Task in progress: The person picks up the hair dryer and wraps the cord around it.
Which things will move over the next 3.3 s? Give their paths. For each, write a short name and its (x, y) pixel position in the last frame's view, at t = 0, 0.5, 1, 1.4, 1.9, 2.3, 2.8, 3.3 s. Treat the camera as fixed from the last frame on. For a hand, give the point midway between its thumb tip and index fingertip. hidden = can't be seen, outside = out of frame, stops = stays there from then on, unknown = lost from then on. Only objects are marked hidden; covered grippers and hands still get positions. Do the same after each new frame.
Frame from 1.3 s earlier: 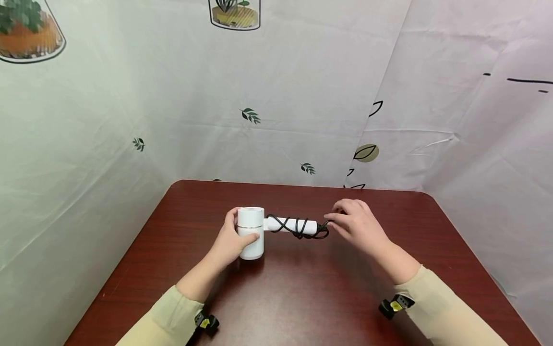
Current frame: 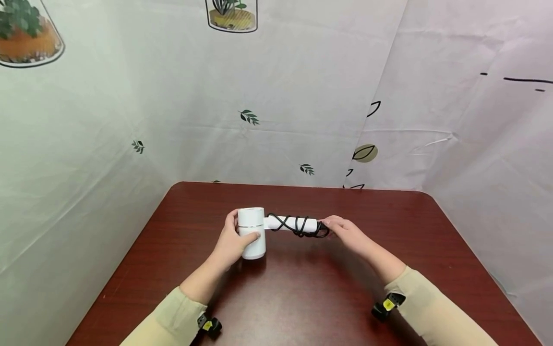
white hair dryer with black cord: (270, 224) (273, 222) (278, 221) (282, 220) stops
left hand: (243, 223) (246, 222) (254, 220) (260, 220) (266, 221) (265, 216) (263, 212) (261, 212)

